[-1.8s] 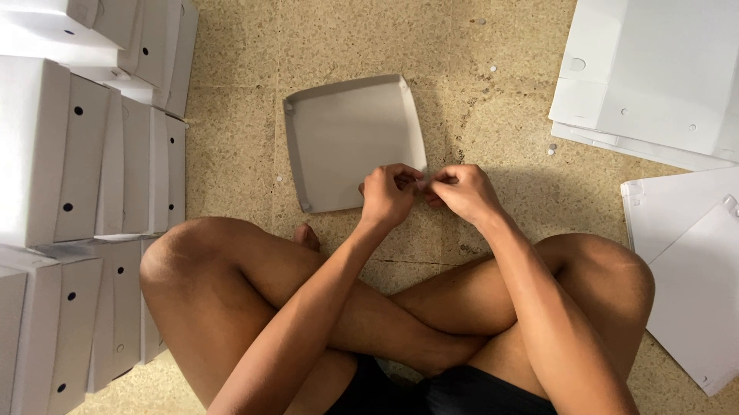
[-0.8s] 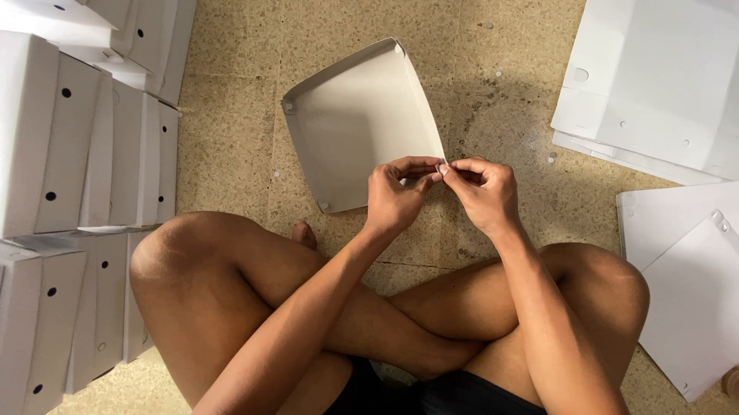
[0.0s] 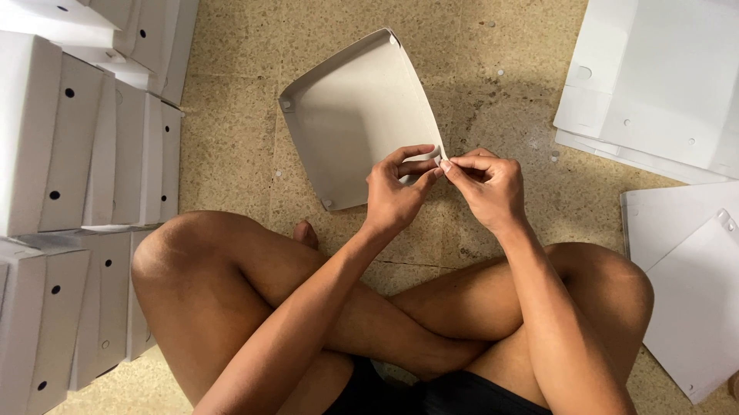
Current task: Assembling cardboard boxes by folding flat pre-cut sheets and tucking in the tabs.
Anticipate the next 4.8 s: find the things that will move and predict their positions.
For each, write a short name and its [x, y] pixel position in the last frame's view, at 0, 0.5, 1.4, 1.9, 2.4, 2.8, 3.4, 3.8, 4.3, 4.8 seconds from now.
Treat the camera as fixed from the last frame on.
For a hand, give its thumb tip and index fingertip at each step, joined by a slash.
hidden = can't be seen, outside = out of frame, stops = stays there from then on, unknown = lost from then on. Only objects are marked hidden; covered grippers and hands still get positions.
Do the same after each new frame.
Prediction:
shallow cardboard box lid: [361, 122] [352, 119] [371, 125] [365, 125] [360, 134] [361, 141] [359, 145] [360, 150] [376, 144] [383, 130]
left hand: [438, 173]/[434, 146] [439, 172]/[426, 157] [443, 174]/[440, 166] [438, 175]/[442, 170] [431, 175]/[431, 177] [428, 182]/[429, 186] [424, 187]/[419, 192] [417, 189]/[419, 188] [391, 173]/[373, 152] [374, 154]/[319, 145]
right hand: [447, 167]/[449, 161] [444, 170]/[441, 162] [446, 170]/[447, 173] [450, 165]/[446, 169] [439, 173]/[439, 170] [440, 182]/[442, 179] [439, 186]/[442, 185] [432, 188]/[438, 188] [443, 188]/[446, 191] [443, 175]/[443, 158]

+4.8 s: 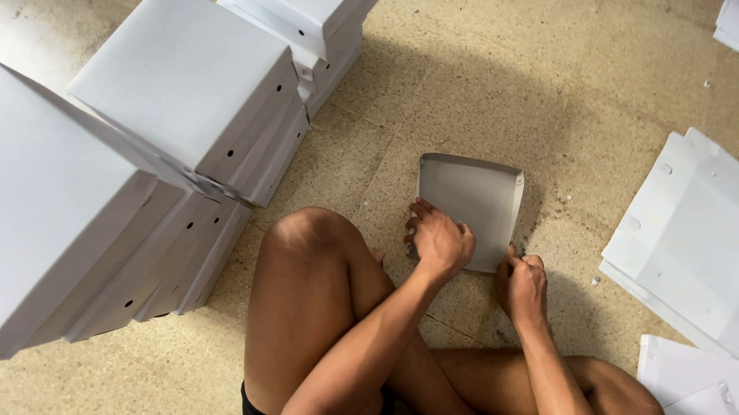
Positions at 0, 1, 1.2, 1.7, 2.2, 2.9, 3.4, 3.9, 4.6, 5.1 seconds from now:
shallow cardboard box lid: [466, 213] [369, 134] stops
pre-cut cardboard box sheet: [691, 240] [691, 240] [691, 240] outside outside [702, 345] [502, 319] [530, 290] [528, 286] [535, 299]
left hand: [463, 228]/[419, 203] [513, 234]/[512, 205] [516, 247]/[520, 218] [522, 257]/[521, 233] [515, 264]/[517, 237] [479, 277]/[459, 276] [406, 240]/[413, 226] [409, 245]/[412, 224] [472, 364]/[529, 299] [450, 311]/[475, 310]
right hand: [508, 268]/[509, 254] [583, 265]/[604, 244] [634, 299]/[682, 272] [641, 307]/[652, 283] [736, 304]/[738, 289] outside [522, 359]/[552, 336] [533, 341]/[551, 317] [534, 326]/[531, 312] [550, 330]/[535, 322]

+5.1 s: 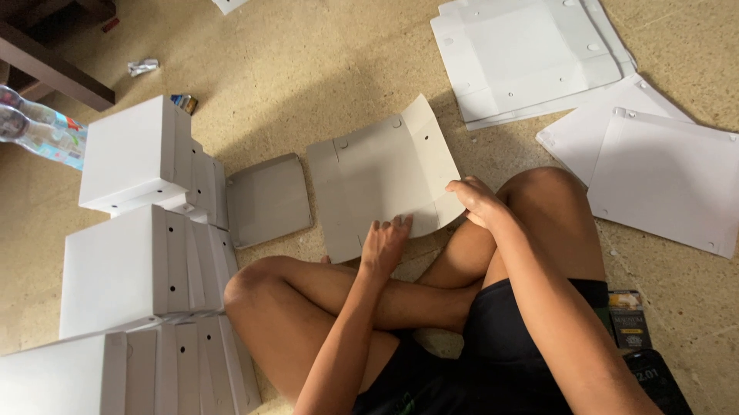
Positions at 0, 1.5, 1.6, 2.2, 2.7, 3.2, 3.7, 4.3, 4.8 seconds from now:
left hand: [394, 238]/[406, 222] [429, 190]/[430, 187] [422, 189]/[427, 184] [425, 183]/[429, 176] [422, 181]/[425, 169] [414, 174]/[425, 166] [423, 175]/[432, 169] [427, 178]/[433, 169] [428, 179]/[437, 170]
right hand: [445, 186]/[447, 191] [431, 187]/[435, 199] [424, 191]/[447, 169] [442, 171]/[449, 171] [435, 171]/[441, 170] [435, 170]/[436, 170] [423, 177]/[436, 170] [429, 181]/[439, 183] [438, 181]/[438, 194]

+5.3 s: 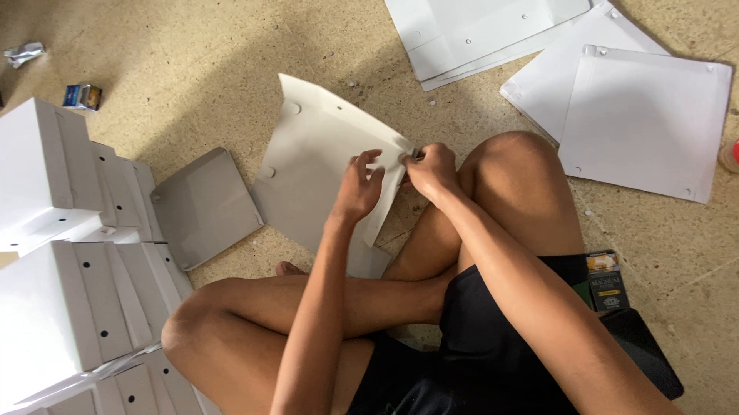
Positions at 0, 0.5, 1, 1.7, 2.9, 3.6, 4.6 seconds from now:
pre-cut cardboard box sheet: [328, 171] [331, 163] [301, 182] [308, 173] [301, 204] [290, 201] [302, 204]
left hand: [379, 170]/[379, 152] [367, 272]/[358, 208] [358, 242]/[352, 249] [366, 247]/[357, 225] [373, 218]/[378, 223] [359, 221]/[363, 218] [355, 207]/[360, 204]
right hand: [404, 161]/[410, 172] [389, 167]/[422, 153] [359, 203]/[380, 193] [375, 201]/[378, 193] [381, 195]/[387, 209] [372, 217]/[368, 215] [369, 206]/[375, 191]

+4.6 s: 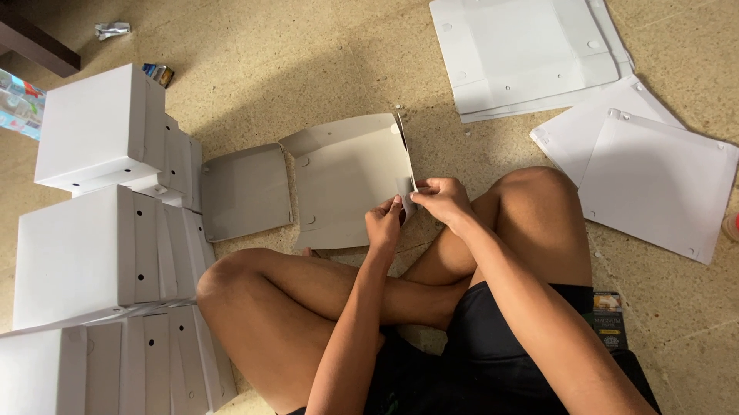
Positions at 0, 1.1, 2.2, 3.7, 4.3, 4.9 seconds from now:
pre-cut cardboard box sheet: [350, 187] [348, 187] [371, 187] [366, 160] [371, 163] [343, 185]
left hand: [396, 197]/[399, 198] [401, 202]/[398, 192] [356, 259]/[351, 209] [363, 216]/[371, 211] [370, 222]/[375, 223] [402, 211]/[380, 186]
right hand: [408, 199]/[414, 189] [417, 199]/[417, 184] [447, 175]/[448, 169] [413, 196]/[417, 190] [415, 186]/[420, 186] [400, 206]/[401, 179]

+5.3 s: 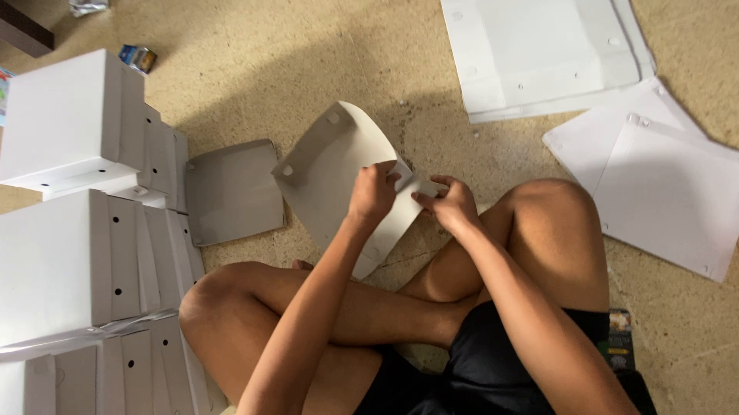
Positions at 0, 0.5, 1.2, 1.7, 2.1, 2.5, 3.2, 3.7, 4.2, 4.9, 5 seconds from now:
pre-cut cardboard box sheet: [346, 190] [369, 214] [367, 225] [369, 223] [367, 225] [366, 219] [365, 216] [364, 216] [361, 216] [356, 222] [354, 222]
left hand: [397, 179]/[396, 168] [395, 169]/[392, 152] [410, 190]/[416, 176] [407, 184]/[412, 177] [418, 187]/[411, 175] [420, 188]/[413, 170] [410, 179]/[411, 182] [412, 181]/[412, 180] [404, 183]/[408, 184] [409, 180]/[408, 172] [407, 179]/[407, 173]
right hand: [418, 198]/[435, 181] [444, 168]/[443, 171] [427, 181]/[433, 170] [422, 180]/[431, 169] [417, 180]/[426, 168] [418, 177]/[426, 172] [418, 185]/[428, 176] [416, 181]/[427, 172] [414, 179]/[422, 175] [408, 185]/[409, 178] [409, 189]/[409, 176]

